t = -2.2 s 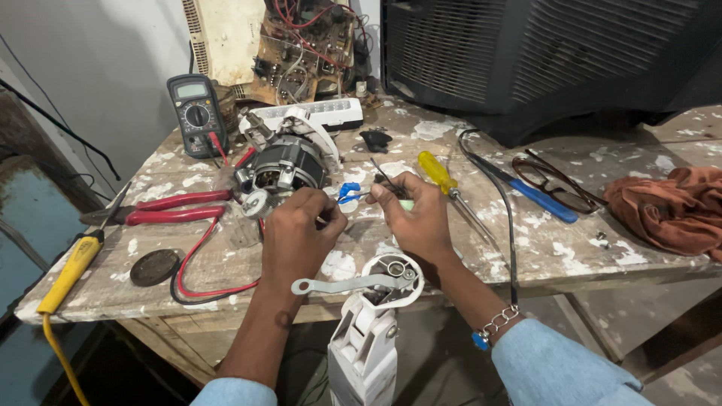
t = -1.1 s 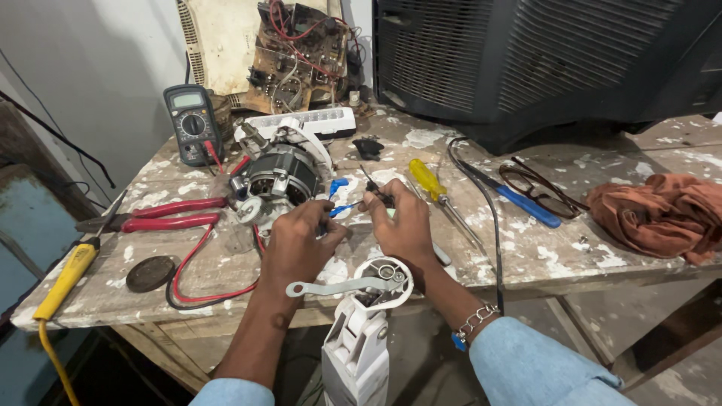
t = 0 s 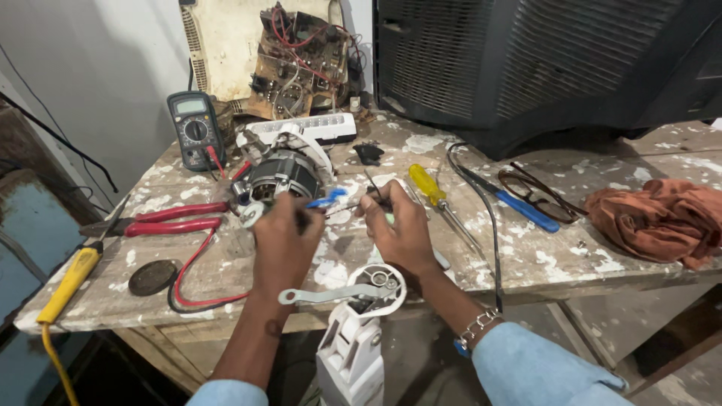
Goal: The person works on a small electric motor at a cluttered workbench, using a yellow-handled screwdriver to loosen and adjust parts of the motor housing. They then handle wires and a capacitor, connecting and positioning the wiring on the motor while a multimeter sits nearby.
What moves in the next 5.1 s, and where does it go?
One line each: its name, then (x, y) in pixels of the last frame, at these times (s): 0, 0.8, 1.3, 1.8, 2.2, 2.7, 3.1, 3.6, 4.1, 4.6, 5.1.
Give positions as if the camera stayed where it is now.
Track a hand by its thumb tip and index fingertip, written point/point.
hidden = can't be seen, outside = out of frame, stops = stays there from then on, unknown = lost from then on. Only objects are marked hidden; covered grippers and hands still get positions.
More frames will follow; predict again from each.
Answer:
pale green capacitor with leads: (389, 219) (395, 215) (401, 214) (399, 217) (406, 215) (409, 214) (410, 212) (419, 225) (428, 237) (427, 241) (418, 241)
bunch of wires with blue taped ends: (320, 203) (339, 210) (342, 209) (342, 207) (348, 211) (350, 211) (352, 211) (349, 212) (349, 216) (351, 229) (345, 228)
left hand: (315, 204)/(304, 202) (330, 219)/(327, 209) (336, 220)/(332, 216) (335, 217)/(331, 213) (340, 219)/(337, 213) (341, 220)/(339, 211) (343, 220)/(341, 213) (345, 223)/(342, 217) (341, 225)/(338, 218) (344, 227)/(348, 216) (340, 218)/(338, 209)
right hand: (363, 198)/(371, 208) (368, 196)/(373, 211) (376, 192)/(382, 204) (373, 196)/(380, 209) (383, 192)/(390, 200) (389, 190)/(396, 200) (391, 190)/(399, 199) (452, 187)/(455, 194) (418, 193)/(414, 198) (422, 199)/(415, 203) (418, 202)/(415, 211)

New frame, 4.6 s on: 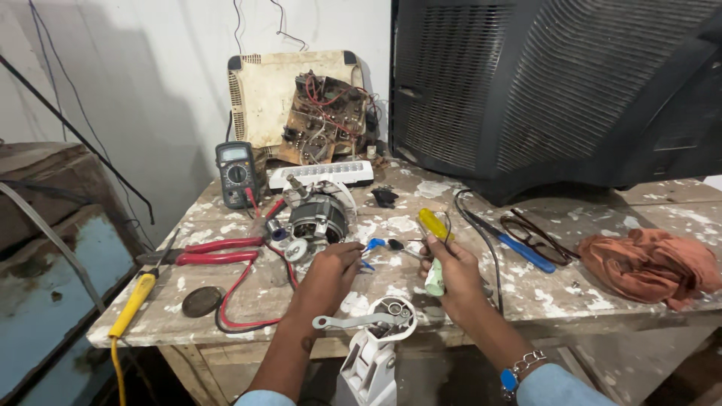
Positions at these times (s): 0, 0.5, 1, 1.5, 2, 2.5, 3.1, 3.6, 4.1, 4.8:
pale green capacitor with leads: (435, 279) (427, 278) (419, 278) (409, 248) (351, 260) (320, 278) (315, 281) (327, 266) (326, 271) (330, 275)
left hand: (359, 263)/(362, 253) (356, 254)/(354, 246) (334, 256)/(330, 247) (345, 252)/(345, 248) (329, 231)/(330, 227) (304, 237)/(307, 236) (303, 241)/(306, 235) (304, 242)/(308, 237) (307, 241)/(307, 237) (313, 245)/(303, 237)
right hand: (431, 239)/(425, 242) (427, 242)/(424, 250) (426, 245)/(414, 251) (415, 217)/(403, 217) (341, 225)/(333, 234) (311, 268)/(305, 245) (318, 237)/(314, 244) (333, 216)/(329, 237) (332, 220)/(328, 230) (331, 222)/(336, 233)

